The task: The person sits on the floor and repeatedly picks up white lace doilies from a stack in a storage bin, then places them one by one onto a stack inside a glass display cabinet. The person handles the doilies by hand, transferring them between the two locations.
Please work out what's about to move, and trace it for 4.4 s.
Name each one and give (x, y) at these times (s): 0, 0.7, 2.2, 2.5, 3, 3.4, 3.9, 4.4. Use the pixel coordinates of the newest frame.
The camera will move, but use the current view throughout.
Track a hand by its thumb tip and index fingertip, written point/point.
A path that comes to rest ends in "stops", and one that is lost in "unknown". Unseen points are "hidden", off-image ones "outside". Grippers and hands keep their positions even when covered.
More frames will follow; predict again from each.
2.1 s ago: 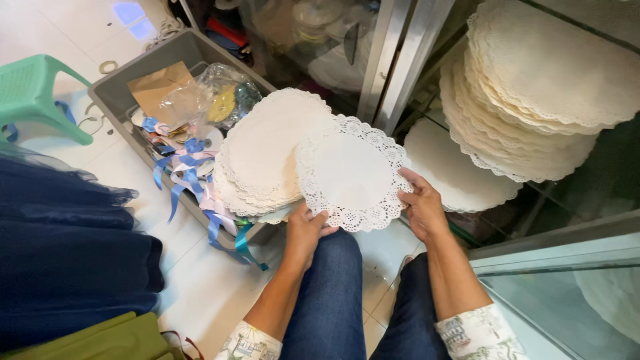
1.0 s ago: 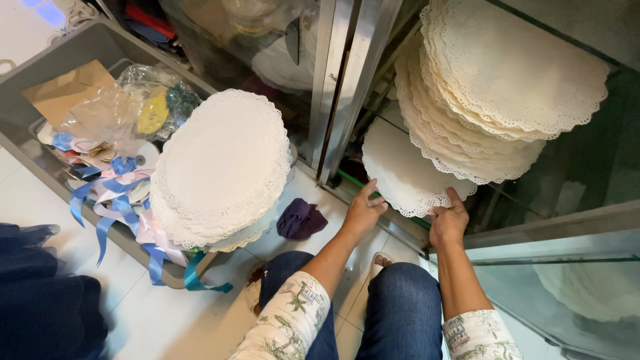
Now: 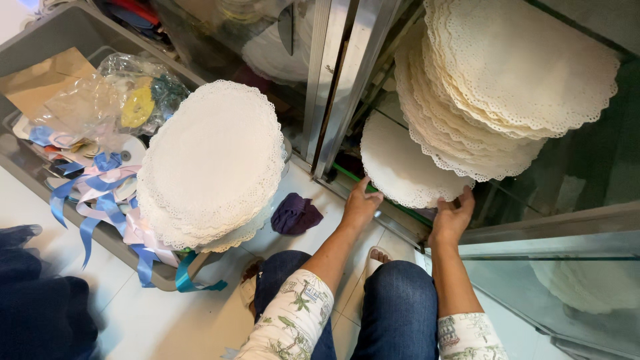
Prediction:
white lace paper doily: (213, 152) (213, 152) (213, 152) (213, 152) (213, 149) (216, 153) (224, 174) (259, 193)
left hand: (378, 202)/(366, 181) (383, 196)/(375, 180) (240, 220)/(229, 207) (242, 220)/(232, 209) (241, 224)/(230, 209) (226, 230)/(243, 227) (218, 229)/(210, 228) (244, 249)/(227, 238)
right hand: (443, 196)/(470, 185) (400, 208)/(395, 194) (277, 203)/(271, 189) (268, 189)/(263, 185) (263, 193)/(262, 195) (271, 188)/(271, 187) (274, 211)/(277, 214) (303, 192)/(308, 179)

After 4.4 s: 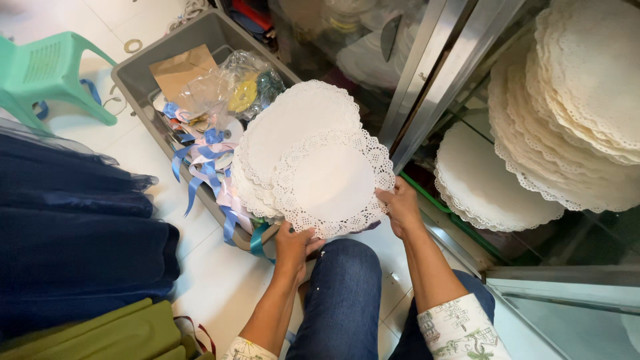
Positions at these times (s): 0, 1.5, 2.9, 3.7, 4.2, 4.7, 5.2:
white lace paper doily: (333, 183) (486, 186) (492, 182) (493, 178) (494, 179) (498, 175) (498, 175)
left hand: (313, 228)/(299, 217) (447, 207)/(430, 173) (453, 213)/(439, 192) (448, 212)/(442, 197) (446, 212)/(440, 197) (443, 210)/(437, 195) (361, 180)/(358, 162)
right hand: (375, 189)/(381, 178) (512, 228)/(526, 215) (521, 236)/(536, 220) (464, 236)/(450, 221) (466, 231)/(457, 213) (472, 231)/(473, 206) (432, 206)/(425, 195)

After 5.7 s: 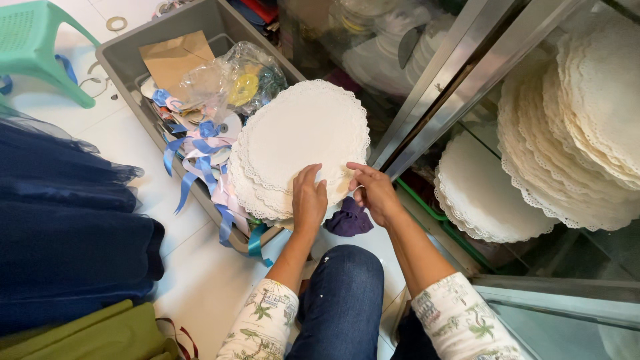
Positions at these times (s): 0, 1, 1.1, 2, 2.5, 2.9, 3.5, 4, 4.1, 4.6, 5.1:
white lace paper doily: (306, 138) (306, 136) (305, 136) (328, 178) (346, 180) (417, 209) (454, 241) (445, 234) (440, 232) (431, 233) (439, 222)
left hand: (323, 183)/(321, 166) (323, 190)/(319, 171) (322, 190)/(318, 171) (326, 212)/(317, 207) (334, 223)/(328, 210) (382, 260)/(375, 233) (405, 287)/(400, 256) (401, 281)/(396, 247) (398, 279)/(392, 245) (391, 279)/(385, 248) (402, 249)/(396, 222)
right hand: (357, 173)/(349, 165) (342, 160)/(341, 162) (341, 160)/(340, 163) (375, 209)/(376, 215) (429, 208)/(424, 189) (507, 206)/(490, 174) (470, 240)/(438, 205) (494, 321)/(446, 310) (514, 317)/(462, 314) (520, 270)/(478, 243) (506, 256)/(512, 228)

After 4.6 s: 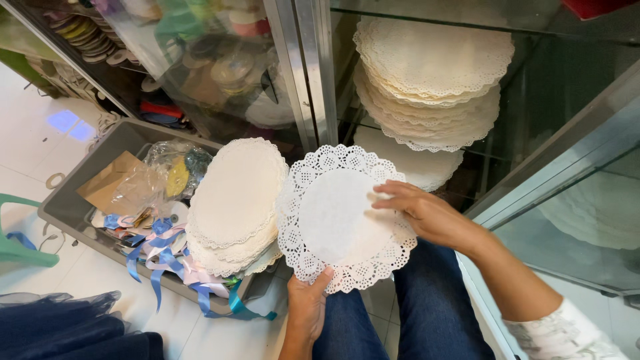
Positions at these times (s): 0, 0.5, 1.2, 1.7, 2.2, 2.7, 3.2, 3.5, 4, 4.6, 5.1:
white lace paper doily: (346, 217) (351, 206) (397, 176) (402, 162) (403, 163) (406, 163) (400, 152) stops
left hand: (331, 270)/(320, 248) (330, 242)/(321, 223) (375, 199)/(361, 189) (389, 202)/(375, 183) (395, 203)/(383, 187) (394, 200)/(381, 188) (360, 192)/(353, 179) (314, 196)/(310, 185) (258, 228)/(252, 217) (264, 232)/(256, 217) (268, 215)/(265, 211)
right hand: (408, 209)/(368, 206) (405, 204)/(405, 180) (430, 200)/(431, 177) (428, 189)/(434, 165) (426, 189)/(435, 164) (427, 185)/(441, 163) (417, 187)/(425, 167) (348, 189)/(347, 173) (287, 209)/(280, 198) (289, 209)/(282, 194) (284, 206)/(281, 202)

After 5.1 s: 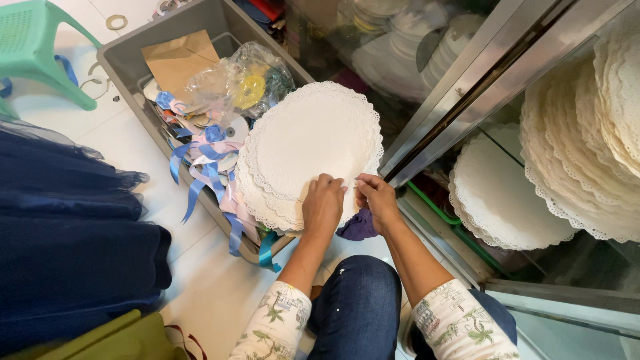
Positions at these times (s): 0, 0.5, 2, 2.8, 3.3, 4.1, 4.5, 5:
left hand: (345, 190)/(342, 182) (348, 191)/(343, 178) (352, 185)/(348, 170) (352, 182)/(349, 168) (352, 178)/(349, 169) (345, 176)/(343, 180) (343, 173)/(341, 174) (343, 172)/(342, 173)
right hand: (359, 184)/(357, 178) (354, 182)/(354, 182) (357, 182)/(355, 181) (362, 177)/(358, 177) (361, 177)/(356, 178) (361, 178)/(357, 177) (372, 172)/(367, 170) (349, 177)/(347, 171)

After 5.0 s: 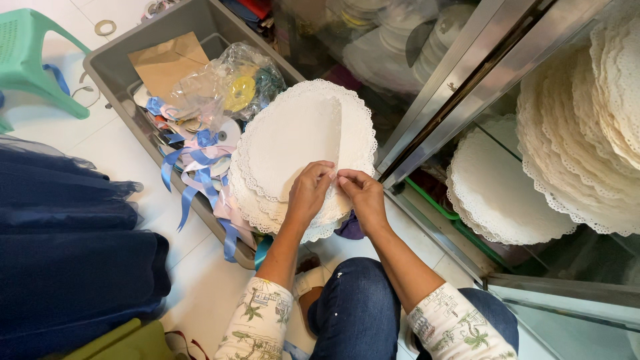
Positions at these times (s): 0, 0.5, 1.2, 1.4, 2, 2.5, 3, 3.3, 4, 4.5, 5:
white lace paper doily: (311, 142) (308, 142) (309, 144) (311, 150) (342, 200) (412, 213) (492, 217) (514, 207) (509, 198) (509, 194) (510, 189)
left hand: (333, 174)/(333, 175) (334, 173)/(337, 177) (327, 201)/(330, 204) (318, 216)/(334, 218) (318, 228)/(304, 214) (383, 243)/(372, 225) (450, 229)/(440, 212) (469, 219)/(451, 192) (475, 224)/(465, 199) (472, 226)/(463, 200) (418, 196)/(415, 179)
right hand: (340, 179)/(339, 172) (339, 177)/(339, 174) (350, 177)/(350, 182) (357, 184)/(359, 189) (384, 213)/(389, 208) (452, 237)/(462, 207) (510, 258)/(526, 233) (528, 245)/(547, 224) (520, 231)/(540, 216) (532, 231)/(554, 217) (505, 232)/(528, 213)

